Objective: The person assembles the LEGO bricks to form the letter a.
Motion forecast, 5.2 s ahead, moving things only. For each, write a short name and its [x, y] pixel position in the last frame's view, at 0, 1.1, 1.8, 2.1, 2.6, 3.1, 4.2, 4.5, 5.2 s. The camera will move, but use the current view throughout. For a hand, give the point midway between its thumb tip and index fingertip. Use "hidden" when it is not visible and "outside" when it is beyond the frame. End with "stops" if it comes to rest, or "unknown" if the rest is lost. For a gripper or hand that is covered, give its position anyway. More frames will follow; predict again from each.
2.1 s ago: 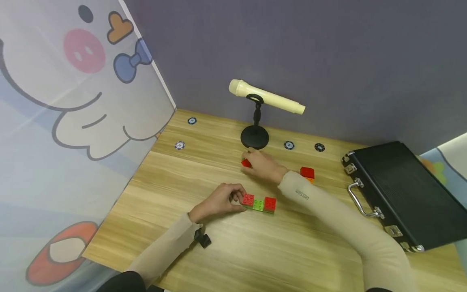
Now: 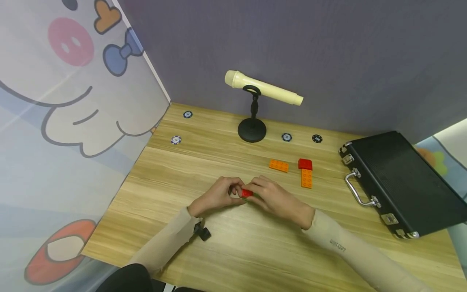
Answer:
orange rectangular LEGO brick: [306, 178] [306, 178] [307, 177] [305, 181] [298, 184] [270, 190] [255, 193] [257, 195] [259, 195]
right hand: [245, 199] [244, 198] [311, 179] [308, 185] [299, 186] [270, 196] [256, 199] [256, 199] [277, 172]

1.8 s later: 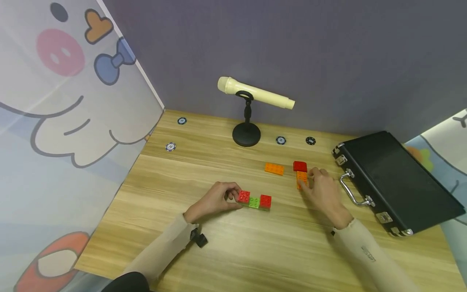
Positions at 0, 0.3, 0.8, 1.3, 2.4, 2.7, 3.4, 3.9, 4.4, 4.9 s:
orange rectangular LEGO brick: [301, 179] [299, 183] [293, 187] [265, 194] [251, 197] [253, 198] [255, 198] [255, 198] [255, 198] hidden
orange rectangular LEGO brick: [274, 169] [274, 169] [274, 169] [274, 169] [274, 169] [274, 169] [271, 170] [273, 181] [262, 192] [253, 197]
right hand: [306, 181] [303, 186] [295, 188] [266, 199] [252, 203] [251, 203] [273, 175] [273, 186] [260, 198] [253, 202]

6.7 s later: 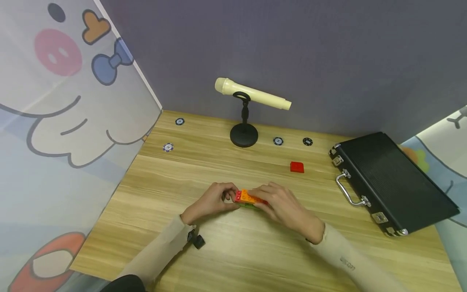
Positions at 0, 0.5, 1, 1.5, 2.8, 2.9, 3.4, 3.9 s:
green and red LEGO assembly: [248, 204] [251, 205] [252, 205] [252, 197] [254, 190] stops
red square LEGO brick: [265, 202] [265, 202] [266, 201] [263, 191] [264, 183] stops
red square LEGO brick: [238, 196] [238, 196] [239, 197] [243, 190] [247, 182] stops
orange rectangular LEGO brick: [249, 196] [252, 198] [252, 198] [253, 183] [256, 176] stops
dark red LEGO brick: [297, 167] [297, 167] [297, 168] [295, 180] [272, 200] stops
left hand: [238, 205] [239, 204] [248, 203] [249, 184] [251, 177] [251, 177] [251, 186] [251, 188]
right hand: [251, 203] [265, 190] [296, 171] [294, 184] [268, 200] [267, 198] [265, 192] [266, 193]

